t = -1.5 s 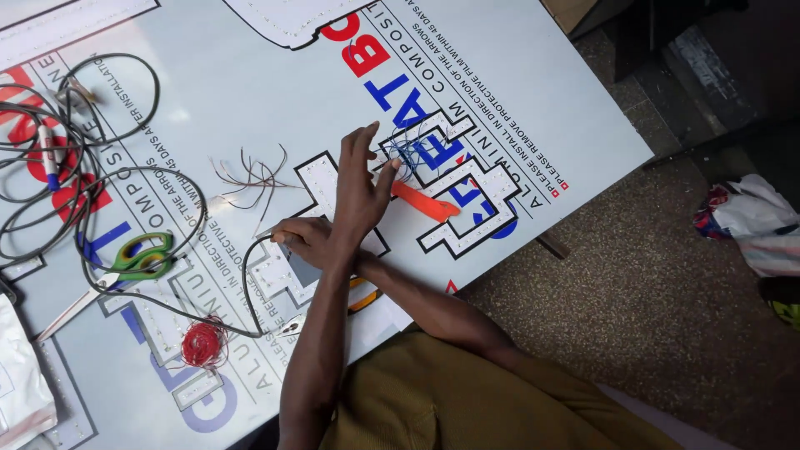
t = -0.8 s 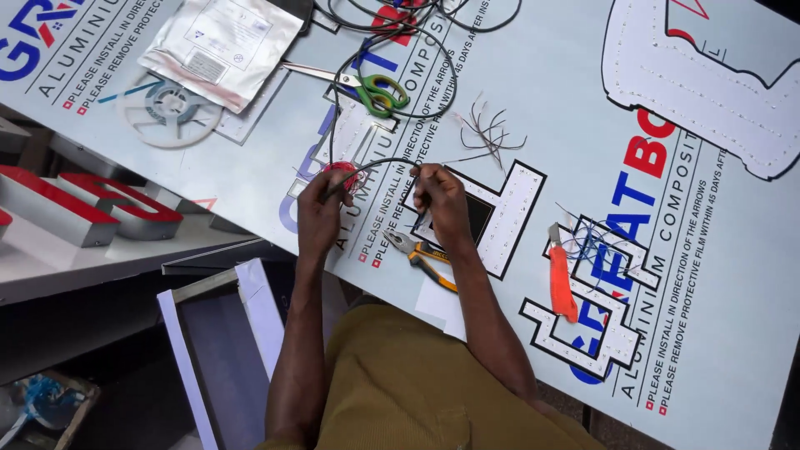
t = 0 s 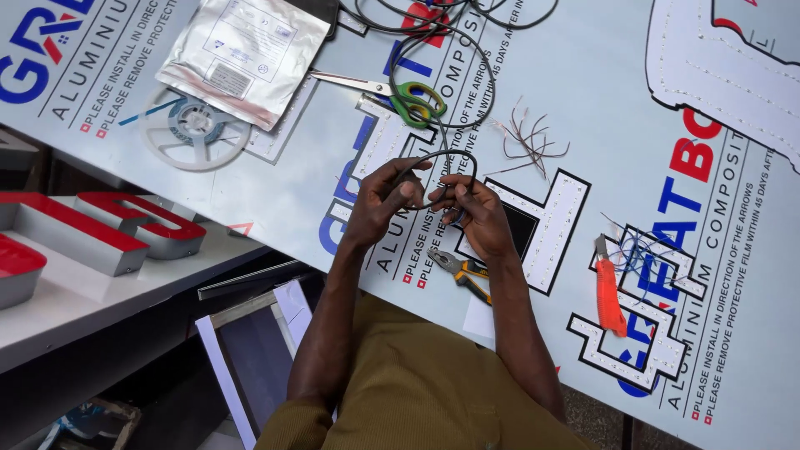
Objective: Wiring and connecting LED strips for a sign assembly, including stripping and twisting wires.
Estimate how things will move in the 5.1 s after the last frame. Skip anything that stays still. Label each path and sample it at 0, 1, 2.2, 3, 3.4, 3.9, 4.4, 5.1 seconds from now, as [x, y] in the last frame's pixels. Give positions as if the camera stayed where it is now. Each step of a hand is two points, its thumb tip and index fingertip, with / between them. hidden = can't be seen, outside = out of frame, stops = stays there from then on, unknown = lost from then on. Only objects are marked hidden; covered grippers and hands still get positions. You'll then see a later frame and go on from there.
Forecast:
black electrical cable: [440, 131] [381, 126] [369, 136] [390, 79] stops
silver foil bag: [244, 53] [248, 51] [266, 151] [238, 179] [219, 185] [236, 178] [231, 178] [237, 178]
plastic LED strip reel: [195, 122] [195, 122] [195, 122] [195, 122] [197, 114] [302, 114] [331, 129] [341, 176]
left hand: [412, 182]/[428, 162] [250, 136]/[248, 112] [297, 175]/[280, 160] [265, 227]/[273, 228] [248, 236]/[252, 232] [273, 205]/[279, 206] [291, 209]/[285, 211] [291, 195]/[295, 193]
right hand: [460, 187]/[443, 179] [398, 190]/[386, 190] [390, 233]/[366, 207] [256, 124]/[247, 102] [255, 115]/[250, 85] [352, 132]/[355, 118] [373, 140]/[383, 128] [382, 204]/[398, 173]

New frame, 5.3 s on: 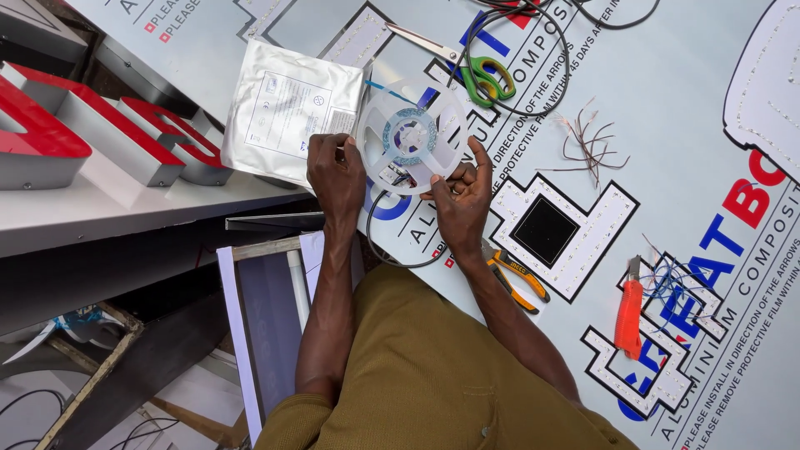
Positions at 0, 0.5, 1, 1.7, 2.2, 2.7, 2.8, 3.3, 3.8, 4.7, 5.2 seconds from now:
silver foil bag: [292, 112] [335, 105] [363, 108] [455, 112] [692, 150] [704, 140] stops
plastic LED strip reel: [409, 135] [428, 121] hidden hidden hidden hidden hidden hidden hidden hidden hidden
left hand: [348, 142]/[351, 140] [386, 143]/[391, 143] [405, 147]/[408, 148] [455, 194]/[471, 182] [664, 221]/[684, 227] [658, 235]/[670, 231] [641, 257]/[648, 253] [558, 253]/[562, 249] [494, 158]/[496, 148] outside outside
right hand: [438, 178]/[472, 142] [424, 178]/[468, 143] [398, 173]/[395, 142] [476, 162]/[475, 146] [690, 227]/[715, 211] [708, 285]/[704, 264] [686, 285]/[677, 267] [555, 275]/[545, 255] [492, 215]/[484, 197] [532, 0]/outside outside

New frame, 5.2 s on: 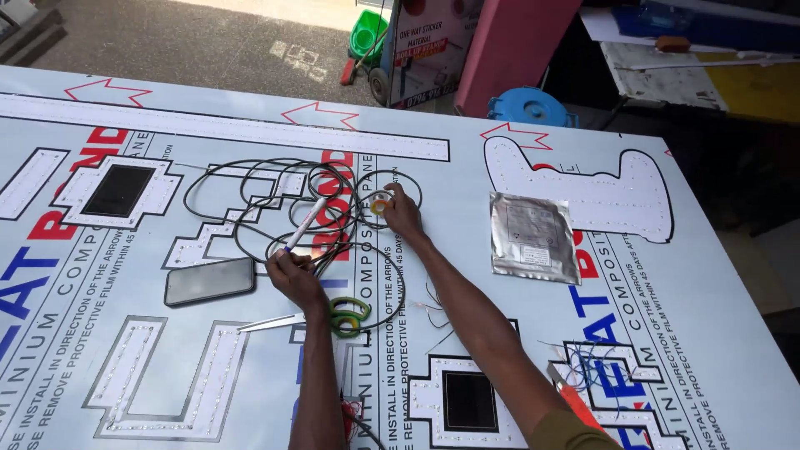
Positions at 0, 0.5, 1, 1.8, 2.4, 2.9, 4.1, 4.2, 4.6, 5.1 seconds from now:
black electrical cable: [294, 200] [294, 200] [294, 200] [294, 200] [294, 200] [294, 200] [333, 289] [345, 285] [382, 305] [347, 298]
white marker with blue cap: [304, 225] [395, 236] [418, 269] [645, 399] [642, 389] stops
small white tape roll: [379, 205] [427, 223] [472, 250] [683, 414] stops
green-handled scissors: [331, 316] [331, 316] [331, 316] [331, 316] [331, 316] [331, 316] [419, 303] [472, 291] [552, 274] [552, 281]
left hand: [277, 251]/[287, 254] [367, 256]/[377, 258] [386, 291]/[395, 292] [645, 418]/[638, 408] outside outside/[568, 442] [333, 340]/[334, 328] [367, 346]/[362, 329] [421, 366]/[407, 335] [341, 373]/[334, 349]
right hand: [390, 205]/[383, 188] [447, 212]/[444, 199] [457, 256]/[468, 236] [697, 427]/[722, 397] outside [585, 443]/[573, 435] [442, 334]/[432, 299] [486, 328]/[496, 294] [557, 291]/[603, 273] [396, 337]/[392, 322]

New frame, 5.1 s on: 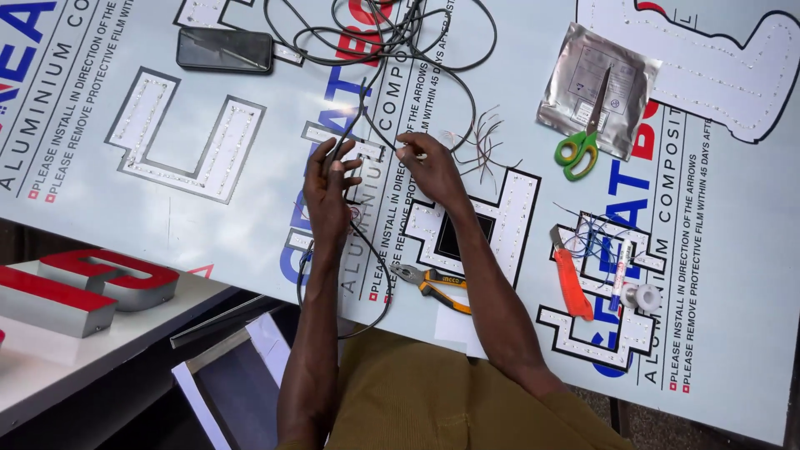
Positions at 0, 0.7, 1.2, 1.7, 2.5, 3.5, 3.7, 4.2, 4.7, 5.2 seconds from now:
black electrical cable: [360, 110] [292, 67] [284, 92] [412, 208] [223, 164] [466, 235] [476, 249] [399, 226] [292, 201] [244, 134]
red wire bundle: [335, 221] [335, 221] [335, 221] [345, 227] [361, 236] [627, 311] stops
left hand: [334, 162]/[332, 139] [246, 109]/[256, 88] [266, 127]/[271, 106] [319, 212]/[346, 223] [303, 179]/[311, 175] [550, 285]/[552, 281] [546, 302]/[546, 298] [514, 281]/[515, 249] [376, 230]/[393, 234] [287, 175]/[300, 188]
right hand: [398, 151]/[398, 137] [372, 128]/[361, 125] [323, 232]/[315, 206] [457, 135]/[462, 113] [356, 245]/[357, 230] [655, 335]/[658, 323] [620, 309]/[596, 282] [508, 268]/[512, 260] [395, 260]/[398, 260] [294, 224]/[281, 232]

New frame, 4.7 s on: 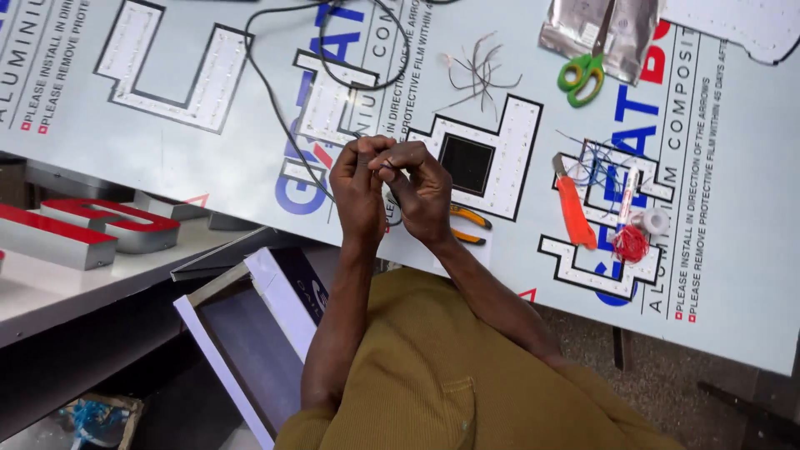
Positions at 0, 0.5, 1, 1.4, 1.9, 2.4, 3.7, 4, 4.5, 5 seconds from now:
black electrical cable: [275, 106] [222, 42] [220, 34] [219, 60] [221, 61] [235, 51] [274, 32] [239, 26] [213, 2] [250, 27]
left hand: [363, 141]/[382, 147] [274, 99]/[287, 111] [295, 15]/[313, 26] outside/[346, 4] [319, 26]/[346, 34] [359, 78]/[379, 58] [437, 60]/[467, 69] [416, 60]/[435, 76] [408, 44]/[423, 75] [357, 11]/[390, 6]
right hand: [383, 167]/[387, 167] [278, 134]/[266, 144] [320, 89]/[308, 107] [376, 70]/[363, 87] [374, 122]/[353, 94] [387, 124]/[375, 117] [507, 37]/[504, 27] [467, 40]/[463, 28] outside [412, 178]/[410, 176]

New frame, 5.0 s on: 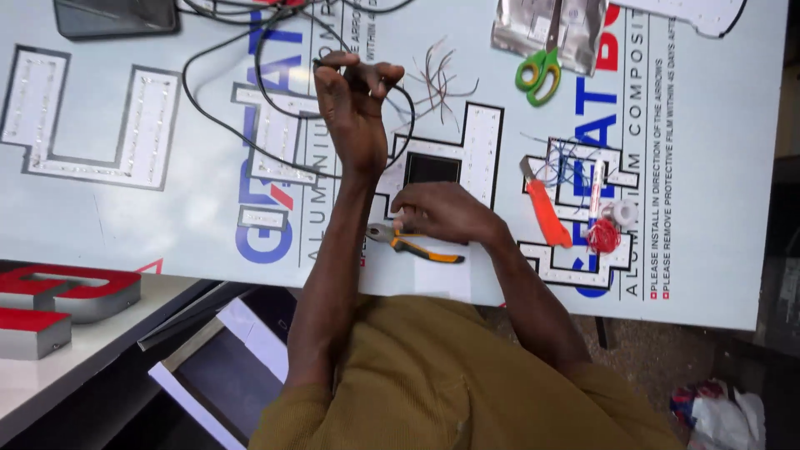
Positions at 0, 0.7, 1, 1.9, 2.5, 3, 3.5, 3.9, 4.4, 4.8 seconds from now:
black electrical cable: [206, 112] [218, 129] [228, 127] [228, 129] [220, 133] [259, 154] [297, 174] [320, 161] [243, 141] [243, 137]
orange-handled pliers: [406, 240] [451, 188] [448, 197] [457, 201] [435, 187] [322, 124] [401, 183] [413, 189] [434, 192] [431, 187]
left hand: [322, 76]/[357, 63] [394, 91]/[426, 95] [428, 105]/[452, 113] [448, 121]/[469, 132] [408, 76]/[429, 75] unknown
right hand: [399, 218]/[397, 214] [440, 209]/[430, 169] [447, 222]/[434, 192] [455, 216]/[441, 189] [420, 208]/[417, 186] [334, 169]/[317, 139] [392, 221]/[374, 182] [403, 218]/[387, 182] [424, 223]/[404, 185] [426, 211]/[406, 173]

